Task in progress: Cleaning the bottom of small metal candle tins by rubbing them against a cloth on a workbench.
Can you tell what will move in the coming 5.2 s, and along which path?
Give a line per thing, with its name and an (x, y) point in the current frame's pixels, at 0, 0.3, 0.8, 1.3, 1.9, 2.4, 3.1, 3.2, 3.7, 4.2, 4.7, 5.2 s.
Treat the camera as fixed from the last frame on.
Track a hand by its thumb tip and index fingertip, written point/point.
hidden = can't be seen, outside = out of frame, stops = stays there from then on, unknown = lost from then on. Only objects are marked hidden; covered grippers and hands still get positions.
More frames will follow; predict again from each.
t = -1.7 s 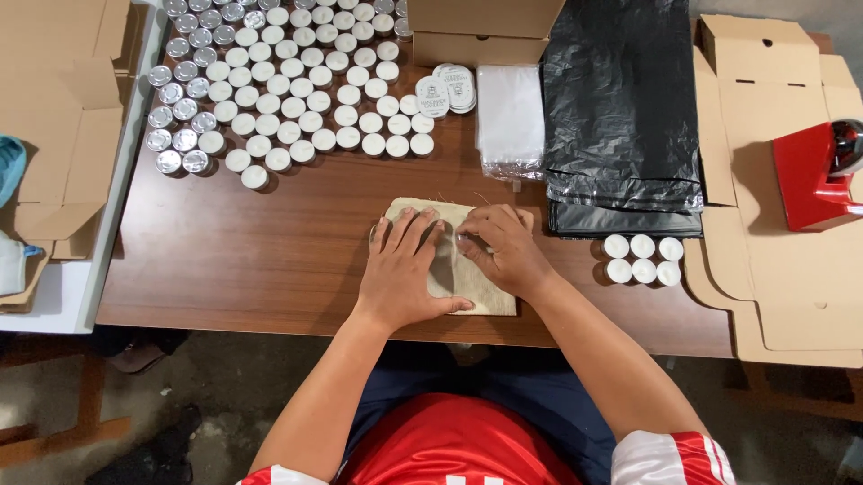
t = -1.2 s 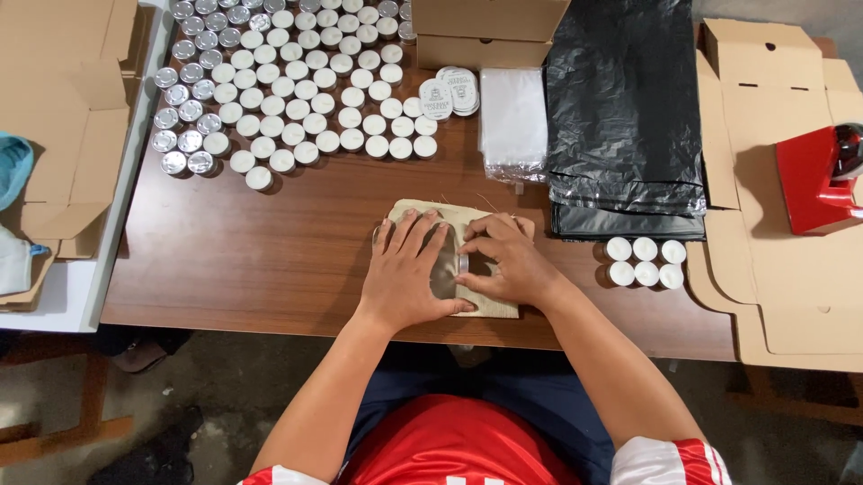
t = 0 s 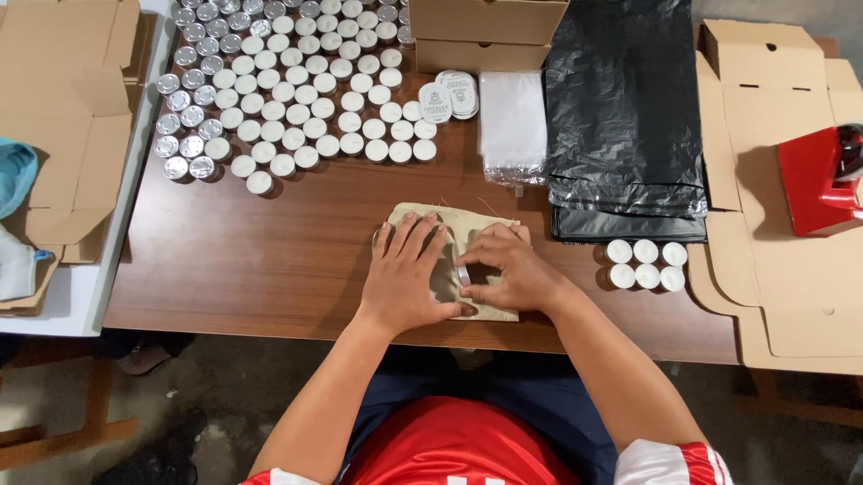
white tealight candle in metal tin: (464, 275) (458, 269) (458, 263) (459, 248) (456, 251) (458, 259) (461, 260) (459, 254) (458, 257) (457, 243) stops
right hand: (461, 294)/(463, 267) (451, 286)/(457, 259) (453, 280)/(457, 253) (454, 261)/(455, 237) (456, 260)/(457, 226) (457, 276)/(461, 251) (455, 274)/(462, 253) (454, 266)/(459, 248) (454, 274)/(460, 249) (456, 258)/(459, 234) (459, 250)/(458, 238) (454, 262)/(461, 236)

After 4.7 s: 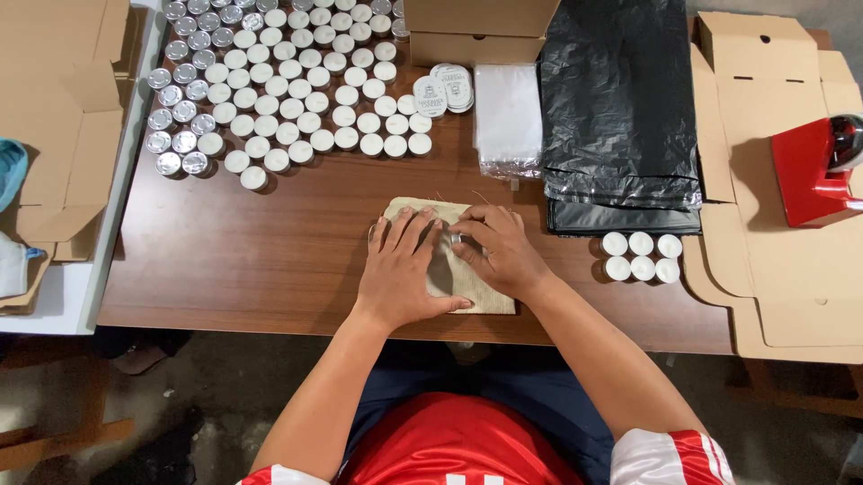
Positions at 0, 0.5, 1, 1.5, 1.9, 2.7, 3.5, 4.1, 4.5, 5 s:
right hand: (455, 244)/(453, 232) (450, 256)/(456, 231) (450, 271)/(458, 248) (451, 258)/(456, 233) (452, 253)/(454, 224) (457, 245)/(455, 236) (449, 265)/(456, 233) (453, 255)/(455, 233) (451, 269)/(459, 249) (452, 258)/(456, 234)

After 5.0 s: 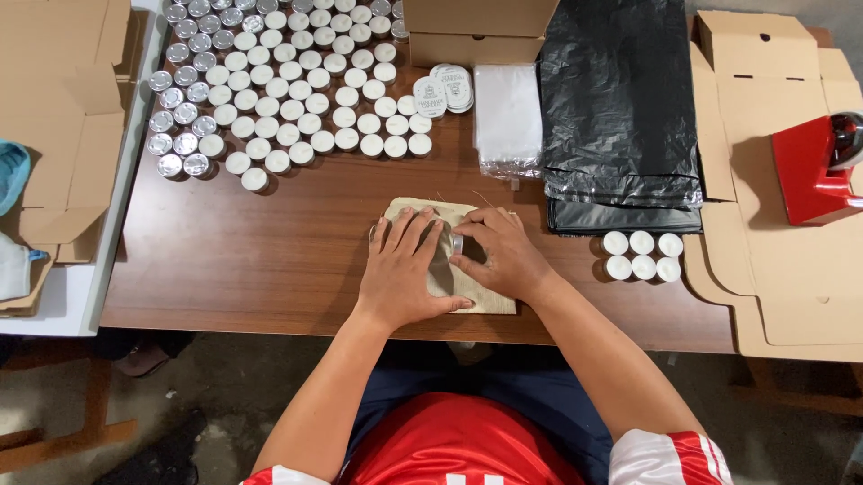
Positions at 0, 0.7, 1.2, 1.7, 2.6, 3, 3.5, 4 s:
white tealight candle in metal tin: (457, 244) (455, 248) (464, 250) (467, 253) (468, 255) stops
right hand: (452, 258)/(456, 234) (453, 264)/(454, 237) (453, 271)/(453, 235) (457, 268)/(462, 243) (456, 283)/(463, 229) (450, 267)/(475, 248) (457, 278)/(462, 248) (457, 274)/(461, 248)

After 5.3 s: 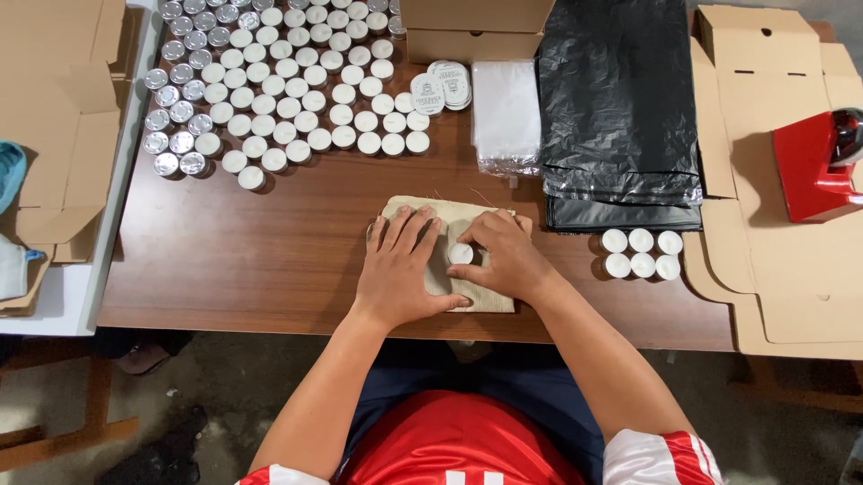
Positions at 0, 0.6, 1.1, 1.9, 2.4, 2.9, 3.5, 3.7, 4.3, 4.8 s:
white tealight candle in metal tin: (461, 255) (466, 250) (459, 264) (484, 229) (483, 241) (461, 235) (461, 239) (463, 236) (463, 238) (462, 245)
right hand: (450, 271)/(460, 243) (456, 260)/(464, 239) (449, 276)/(448, 253) (472, 238)/(477, 217) (496, 246)/(481, 222) (460, 243)/(460, 225) (459, 249)/(458, 221) (456, 254)/(462, 225) (460, 251)/(459, 229) (460, 260)/(463, 236)

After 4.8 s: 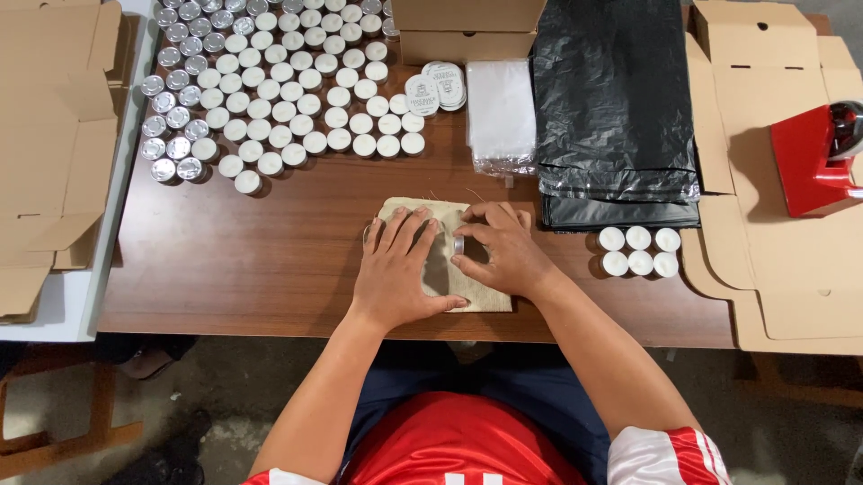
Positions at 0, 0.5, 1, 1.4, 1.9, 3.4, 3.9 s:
white tealight candle in metal tin: (458, 245) (461, 236) (461, 233) (461, 237) (462, 258) (588, 239) (588, 239)
left hand: (465, 307)/(435, 223) (467, 307)/(435, 222) (464, 307)/(435, 223) (465, 308)/(435, 223) (467, 309)/(435, 224) (464, 307)/(435, 225) (282, 191)/(269, 180)
right hand: (456, 260)/(459, 236) (455, 252)/(459, 228) (455, 244)/(458, 223) (456, 248)/(461, 230) (457, 273)/(454, 247) (491, 270)/(491, 244) (468, 271)/(469, 244)

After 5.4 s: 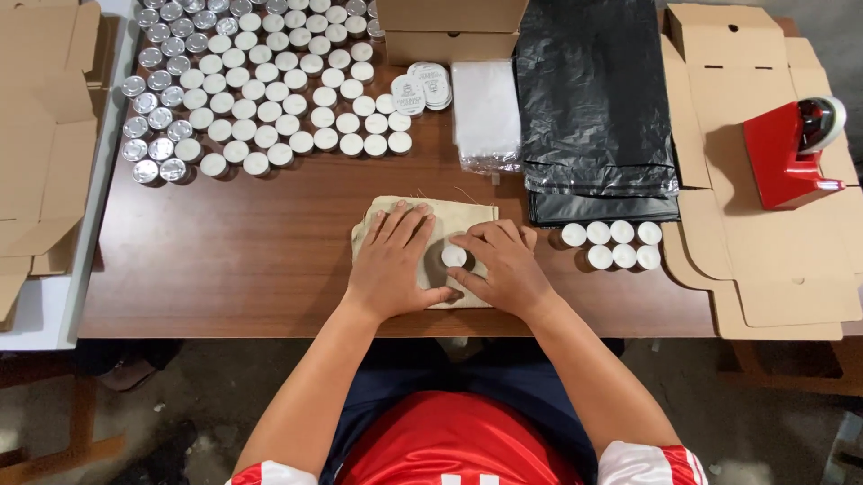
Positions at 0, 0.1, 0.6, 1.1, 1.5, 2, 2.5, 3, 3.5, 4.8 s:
white tealight candle in metal tin: (454, 256) (454, 256) (460, 254) (463, 263) (470, 248) (459, 253) stops
right hand: (449, 265)/(452, 240) (449, 265)/(452, 244) (457, 265)/(455, 243) (458, 277)/(454, 253) (465, 255)/(466, 236) (460, 267)/(461, 242) (456, 263)/(458, 239) (459, 256)/(457, 237) (456, 272)/(459, 251) (452, 266)/(459, 247)

